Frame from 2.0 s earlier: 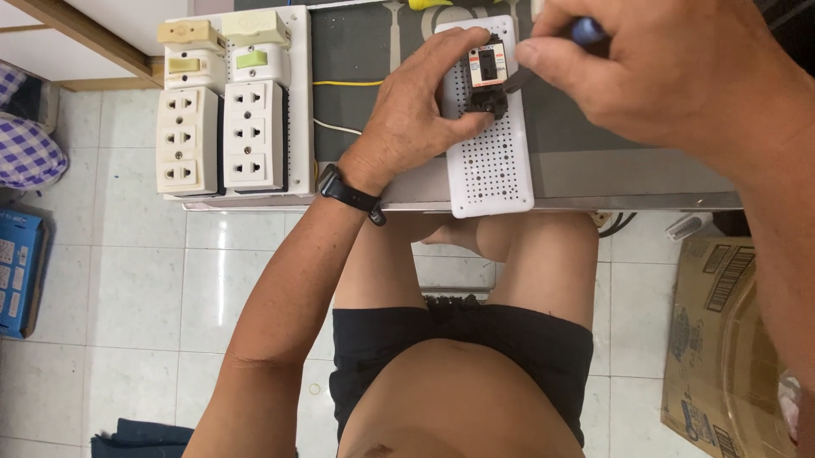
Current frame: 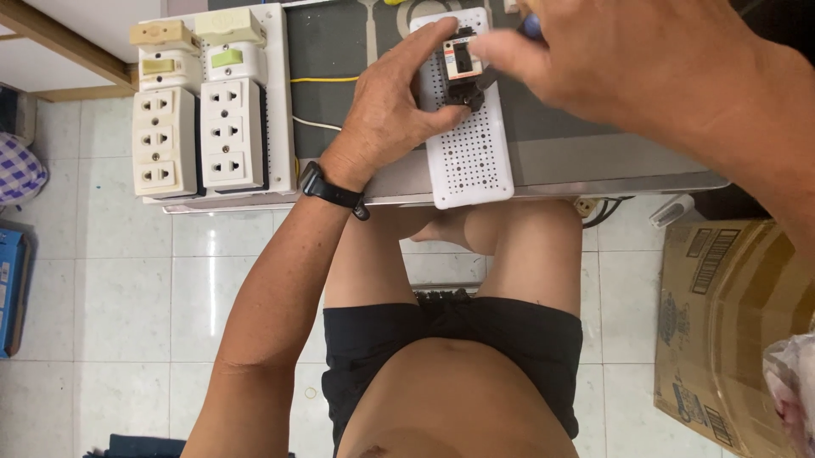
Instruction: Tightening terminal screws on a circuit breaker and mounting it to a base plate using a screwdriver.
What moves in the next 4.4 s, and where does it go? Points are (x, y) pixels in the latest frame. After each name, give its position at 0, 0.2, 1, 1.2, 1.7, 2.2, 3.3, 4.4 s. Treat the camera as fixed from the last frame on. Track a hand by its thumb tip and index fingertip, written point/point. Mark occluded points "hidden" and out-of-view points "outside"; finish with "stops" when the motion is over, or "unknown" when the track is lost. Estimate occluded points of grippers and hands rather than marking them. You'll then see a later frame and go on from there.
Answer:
black screwdriver with blue cap: hidden (519, 46) outside outside outside outside outside outside
black circuit breaker with white label: (462, 66) (461, 65) (464, 55) (465, 51) (467, 51) (466, 53) (465, 52) (467, 66)
left hand: (461, 111)/(453, 22) (461, 111)/(446, 20) (460, 110)/(441, 5) (464, 107)/outside (463, 104)/(448, 1) (462, 107)/(447, 3) (460, 105)/(449, 5) (464, 118)/(453, 17)

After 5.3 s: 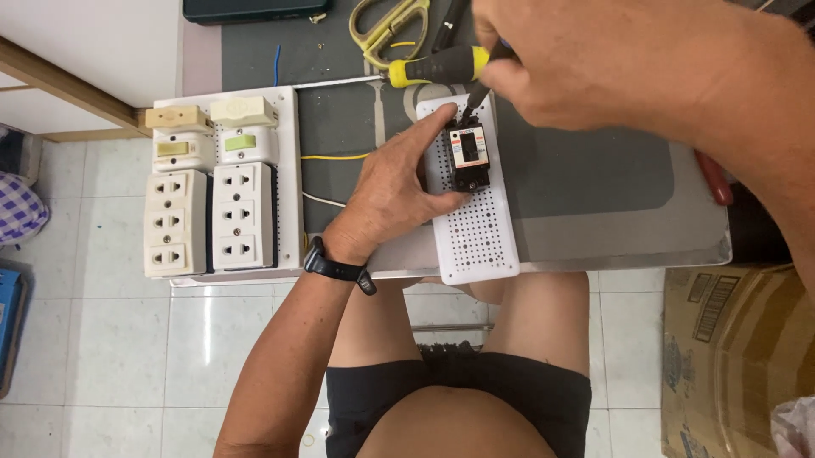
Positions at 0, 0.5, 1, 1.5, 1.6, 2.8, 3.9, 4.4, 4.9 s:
black screwdriver with blue cap: (485, 80) (465, 87) (484, 72) (477, 91) (477, 89) (477, 92) hidden hidden hidden
black circuit breaker with white label: (467, 154) (464, 150) (465, 150) (467, 150) (469, 150) (471, 151) (472, 152) (484, 147) (503, 164)
left hand: (464, 200)/(452, 107) (458, 197)/(447, 104) (460, 198)/(452, 105) (463, 197)/(454, 104) (464, 197)/(455, 99) (464, 195)/(460, 109) (486, 190)/(468, 105) (495, 169)/(476, 136) (490, 190)/(522, 144)
right hand: (501, 54)/(529, 58) (433, 51)/(520, 51) (486, 54)/(521, 48) (496, 43)/(545, 49) (490, 70)/(506, 52) (473, 42)/(540, 42) (490, 77)/(515, 99) (496, 84)/(519, 102) unknown

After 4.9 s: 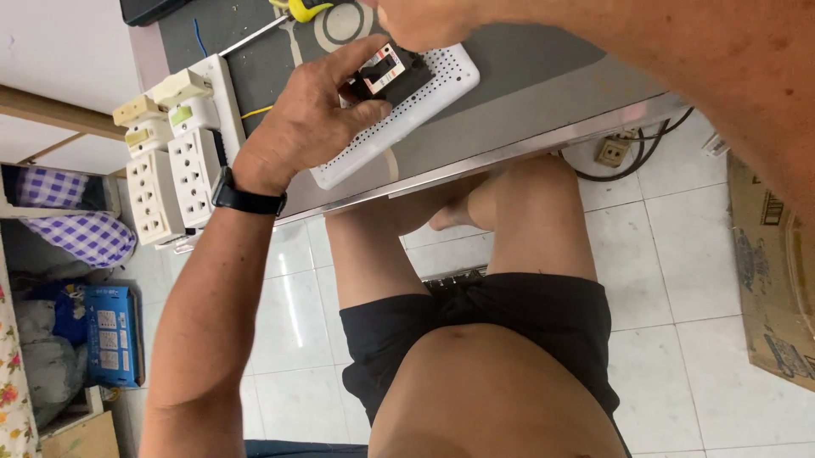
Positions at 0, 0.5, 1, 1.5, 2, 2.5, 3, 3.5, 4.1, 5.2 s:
black screwdriver with blue cap: hidden hidden hidden (414, 41) (437, 28) outside (378, 75) (371, 75) (362, 76) hidden
black circuit breaker with white label: (386, 74) (383, 85) (385, 85) (391, 71) (396, 71) (383, 84) (370, 92) (362, 101) stops
white perforated base plate: (395, 120) (389, 131) (382, 117) (386, 103) (389, 103) (383, 109) (377, 115) stops
left hand: (383, 105)/(399, 47) (391, 110)/(387, 52) (394, 110)/(372, 66) (396, 96)/(372, 88) (399, 95)/(376, 90) (390, 143)/(349, 78) (375, 127)/(344, 90) (371, 125)/(349, 93) (369, 122)/(347, 105) (372, 124)/(352, 109)

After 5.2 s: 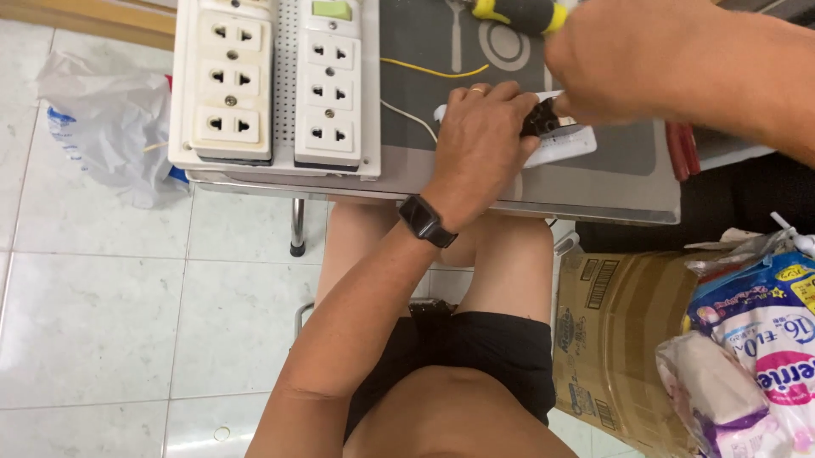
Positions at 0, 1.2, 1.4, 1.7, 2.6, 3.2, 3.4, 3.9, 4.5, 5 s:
black screwdriver with blue cap: hidden (670, 121) (693, 111) (694, 111) hidden hidden hidden (676, 97) (713, 104) (716, 108)
black circuit breaker with white label: (550, 117) (576, 114) (571, 111) (577, 113) (582, 110) (569, 111) (564, 119) (567, 108) (565, 110) (588, 107)
white perforated base plate: (520, 134) (524, 127) (528, 151) (533, 152) (541, 148) stops
left hand: (533, 143)/(528, 122) (544, 142)/(572, 89) (563, 132)/(585, 84) (588, 140)/(596, 83) (572, 127)/(606, 106) (588, 114)/(589, 72) (610, 101)/(596, 60) (572, 130)/(593, 90) (602, 84)/(583, 58) (585, 144)/(605, 95)
right hand: (571, 96)/(603, 88) (668, 133)/(669, 157) (683, 124)/(679, 150) (686, 120)/(679, 139) (682, 116)/(689, 150) (653, 121)/(655, 118) unknown

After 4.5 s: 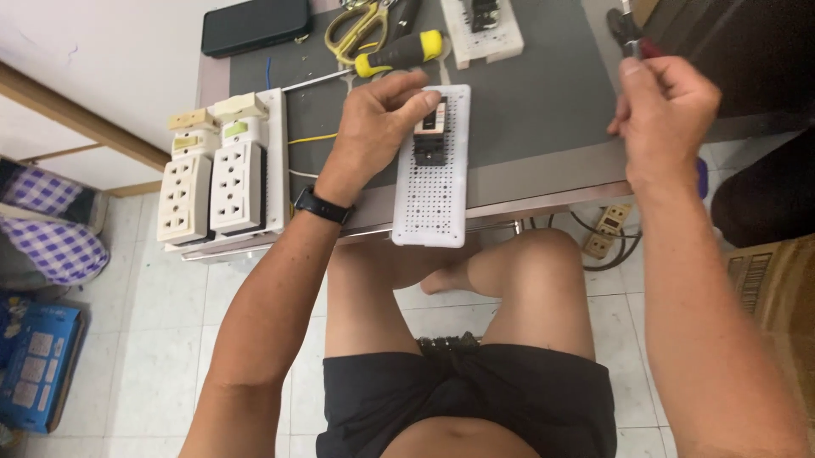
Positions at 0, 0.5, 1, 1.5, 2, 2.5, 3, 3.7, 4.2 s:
black screwdriver with blue cap: (632, 46) (620, 52) (619, 52) (621, 57) (619, 54) (619, 53) (623, 53) (615, 55) (612, 55)
left hand: (433, 97)/(427, 79) (443, 154)/(440, 105) (435, 108)/(424, 74) (441, 153)/(432, 95) (388, 200)/(378, 183) (386, 194)/(392, 194) (444, 112)/(442, 82) (446, 156)/(442, 101) (436, 103)/(424, 78)
right hand: (627, 64)/(624, 85) (629, 63)/(615, 99) (629, 61)/(618, 87) (631, 61)/(622, 93) (629, 65)/(617, 88) (615, 82)/(629, 47) (624, 78)/(630, 53) (623, 75)/(625, 56) (625, 71)/(622, 56)

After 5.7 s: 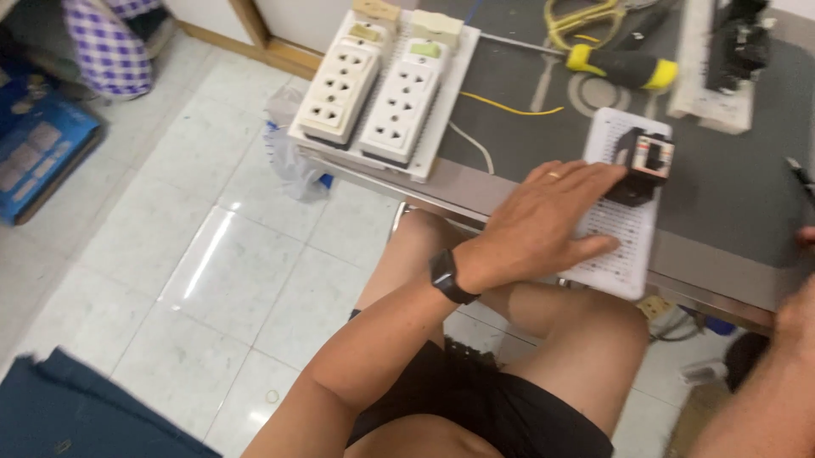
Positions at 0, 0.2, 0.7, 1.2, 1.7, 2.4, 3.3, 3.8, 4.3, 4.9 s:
black screwdriver with blue cap: (805, 183) outside (790, 196) (752, 198) (738, 176) (740, 175) (740, 144) hidden hidden (665, 176)
left hand: (613, 246)/(623, 169) (604, 231)/(619, 150) (612, 213)/(634, 121) (613, 208)/(641, 124) (617, 209)/(643, 129) (618, 209)/(642, 130) (615, 207)/(636, 127) (611, 211)/(626, 131) (612, 207)/(630, 128) (617, 205)/(637, 122)
right hand: (813, 236)/(801, 235) outside outside (801, 170)/(801, 148) (744, 140)/(731, 126) (750, 136)/(742, 125) (710, 144)/(740, 103) (671, 213)/(676, 206) (692, 193)/(682, 196) (690, 169)/(706, 177)

